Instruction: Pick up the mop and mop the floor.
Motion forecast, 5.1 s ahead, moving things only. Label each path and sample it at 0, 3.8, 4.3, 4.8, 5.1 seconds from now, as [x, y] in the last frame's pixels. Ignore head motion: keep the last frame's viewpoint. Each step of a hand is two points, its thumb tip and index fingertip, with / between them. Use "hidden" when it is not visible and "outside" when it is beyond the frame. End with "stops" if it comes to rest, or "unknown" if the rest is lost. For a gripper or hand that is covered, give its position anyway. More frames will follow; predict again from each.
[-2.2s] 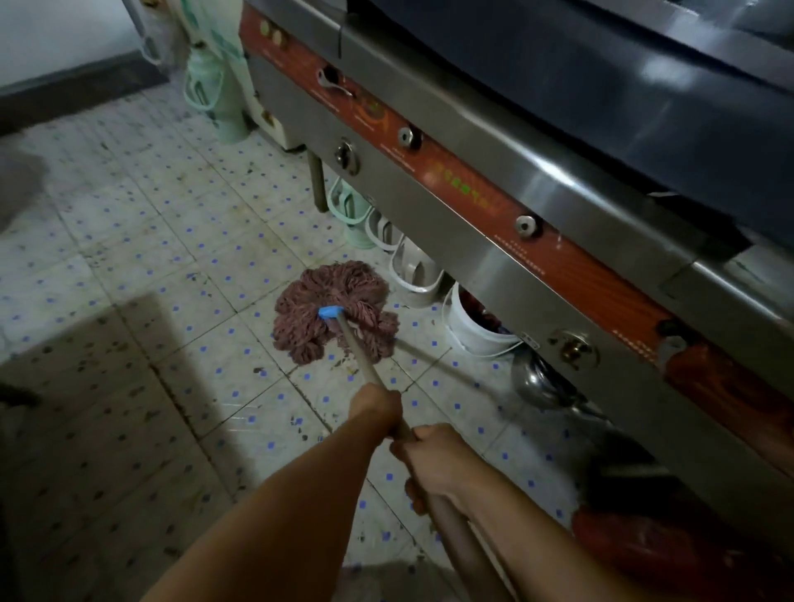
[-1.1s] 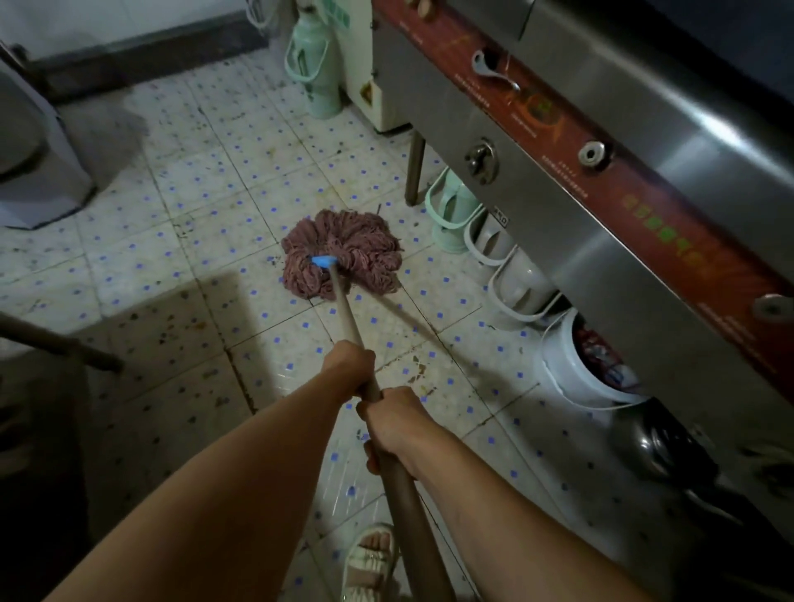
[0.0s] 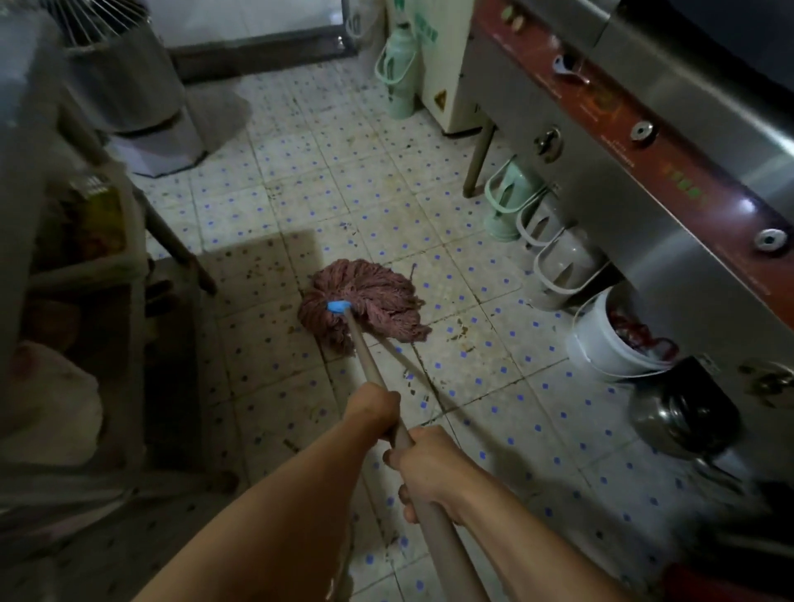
string mop with reddish-brown head and long handle: [361, 344] outside [155, 564] [135, 558] outside
right hand: [389, 453]/[390, 446] outside outside outside outside

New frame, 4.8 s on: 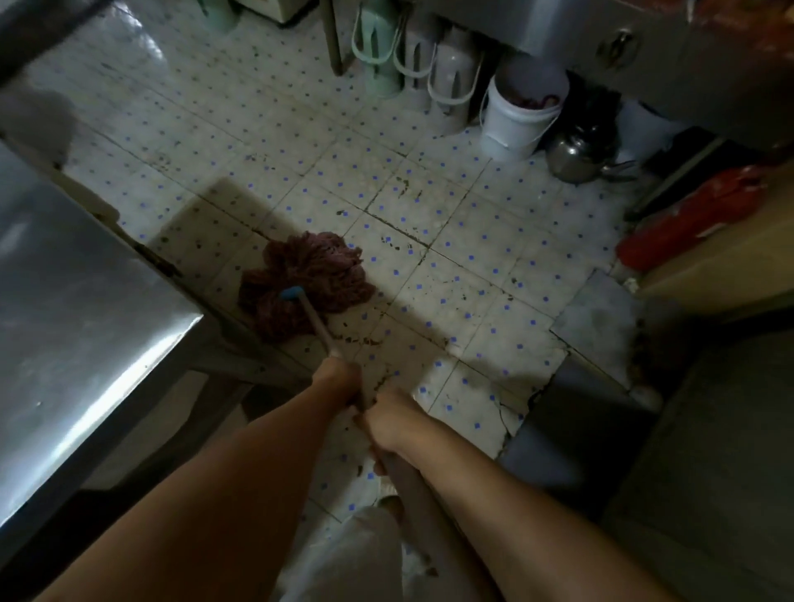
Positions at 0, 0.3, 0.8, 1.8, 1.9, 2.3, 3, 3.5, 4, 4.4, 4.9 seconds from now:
string mop with reddish-brown head and long handle: [316, 323] [351, 385] [455, 510] [353, 358] [368, 344] [433, 267] [399, 231] [317, 276] [352, 186] [376, 104] [383, 65]
left hand: [351, 365]/[340, 365] [384, 430]/[373, 436] [479, 566]/[466, 566] [377, 404]/[358, 408] [388, 390]/[370, 395] [450, 311]/[431, 316] [422, 275]/[411, 287] [359, 313]/[351, 326] [382, 217]/[388, 218] [408, 137]/[402, 155] [414, 100]/[407, 116]
right hand: [352, 415]/[360, 418] [388, 503]/[388, 519] outside [384, 478]/[385, 461] [398, 455]/[402, 436] [454, 347]/[461, 340] [420, 316]/[423, 309] [378, 346]/[379, 347] [410, 229]/[413, 227] [414, 145]/[420, 147] [427, 100]/[429, 104]

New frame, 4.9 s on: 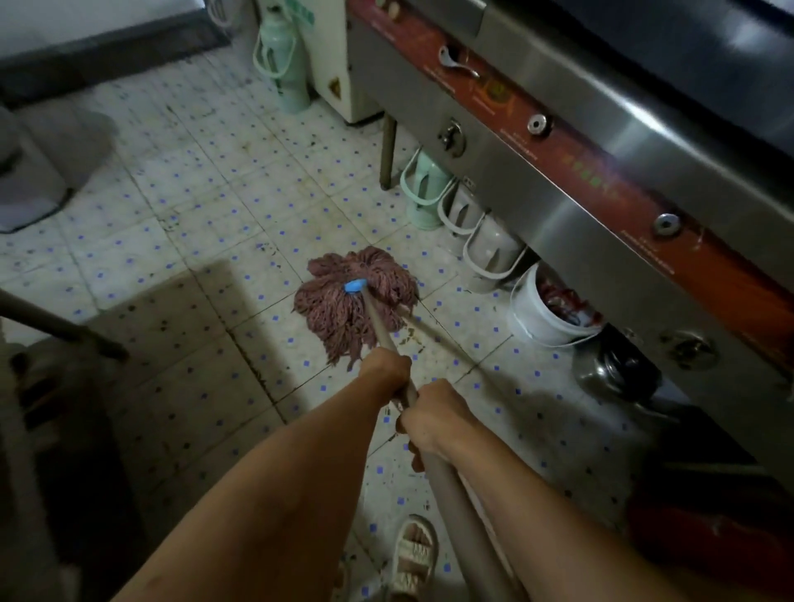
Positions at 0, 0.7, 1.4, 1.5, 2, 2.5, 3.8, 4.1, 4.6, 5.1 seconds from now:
string mop with reddish-brown head and long handle: [375, 318] [243, 331] [200, 230] [216, 215] [312, 160] [339, 131] [242, 16] [249, 19] [305, 58] [334, 90]
left hand: [404, 362]/[392, 368] [284, 364]/[276, 379] [243, 262]/[236, 279] [259, 249]/[249, 265] [345, 199]/[336, 211] [369, 167]/[359, 180] [266, 50]/[259, 62] [272, 56]/[265, 66] [326, 104]/[321, 114] [352, 140]/[345, 151]
right hand: [403, 417]/[411, 404] [289, 416]/[295, 404] [244, 278]/[256, 277] [253, 262]/[265, 262] [342, 205]/[345, 213] [369, 171]/[373, 179] [254, 32]/[260, 45] [264, 37]/[268, 48] [315, 80]/[313, 86] [343, 121]/[340, 127]

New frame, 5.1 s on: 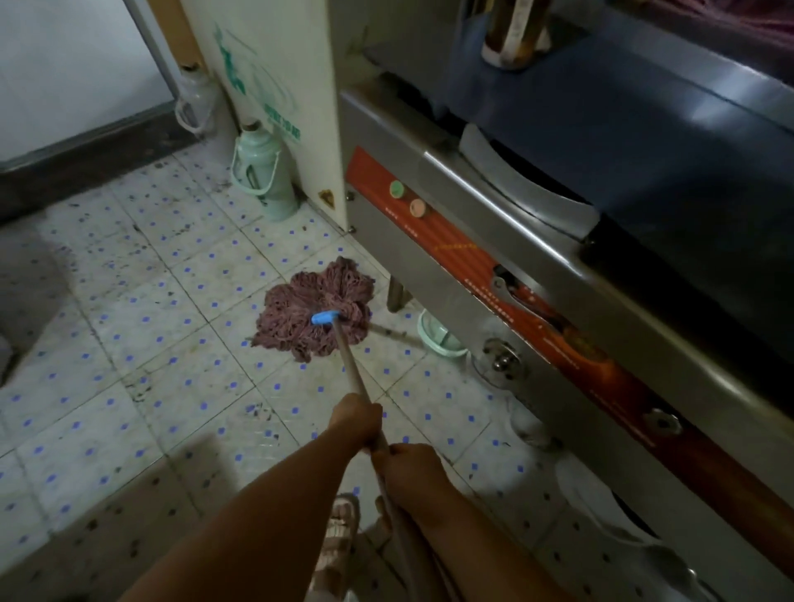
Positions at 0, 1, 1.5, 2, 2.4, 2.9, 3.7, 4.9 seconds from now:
string mop with reddish-brown head and long handle: [347, 355] [326, 308] [381, 470] [344, 360] [316, 297] [307, 409] [233, 346] [188, 282]
left hand: [376, 406]/[366, 412] [349, 352]/[340, 355] unknown
right hand: [373, 454]/[370, 474] [336, 383]/[336, 394] [419, 569]/outside [370, 448]/[371, 463] [329, 365]/[336, 374] [348, 513]/[347, 519] [253, 421]/[267, 423] [213, 350]/[211, 359]

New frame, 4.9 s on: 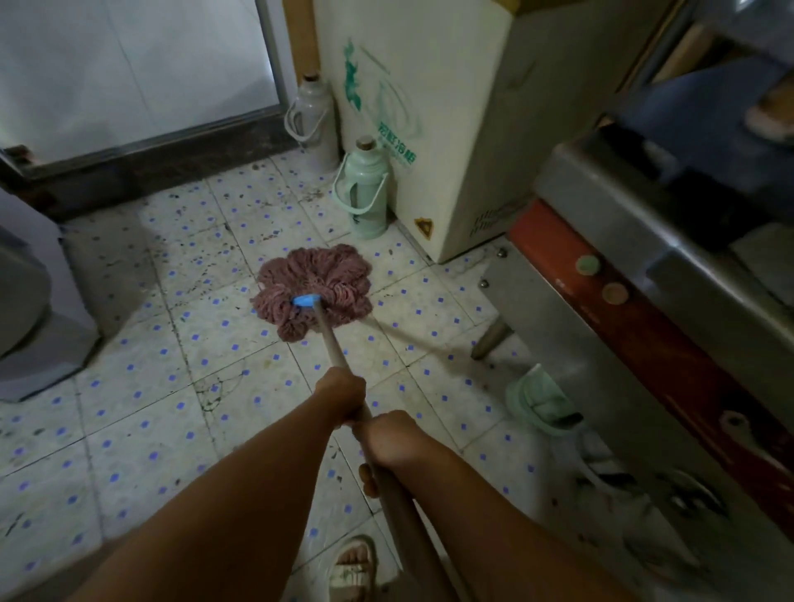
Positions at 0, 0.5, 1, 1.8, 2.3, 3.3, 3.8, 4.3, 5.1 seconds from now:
string mop with reddish-brown head and long handle: [329, 335] [356, 415] [311, 292] [292, 455] [249, 574] [147, 477] outside outside outside
left hand: [358, 383]/[348, 385] [391, 463]/[380, 463] [338, 336]/[327, 338] [340, 496]/[335, 499] outside [201, 516]/[198, 520] unknown
right hand: [359, 433]/[355, 444] [399, 538]/[402, 547] [338, 365]/[339, 375] [354, 582]/[357, 572] outside outside/[202, 594] outside outside outside

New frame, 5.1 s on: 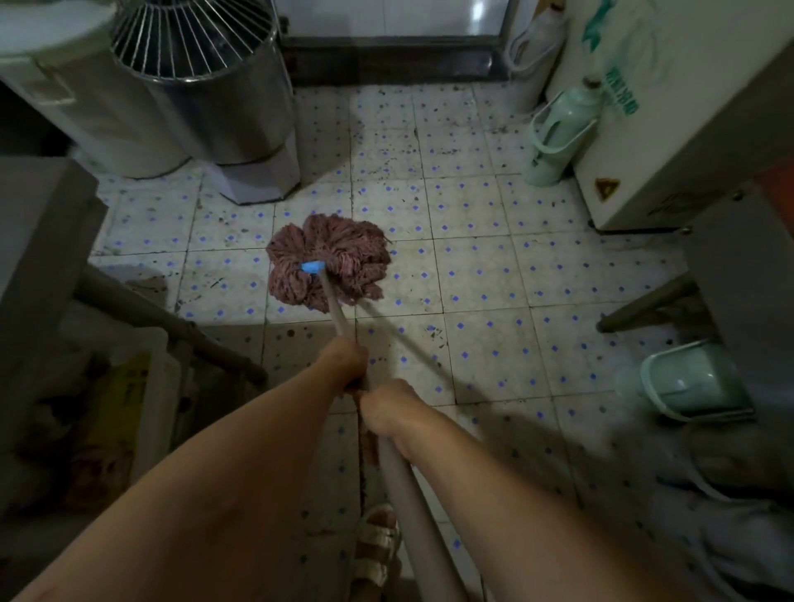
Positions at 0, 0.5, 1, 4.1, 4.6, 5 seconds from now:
string mop with reddish-brown head and long handle: [334, 304] [463, 484] [693, 595] hidden hidden outside
right hand: [360, 393]/[365, 401] outside outside unknown

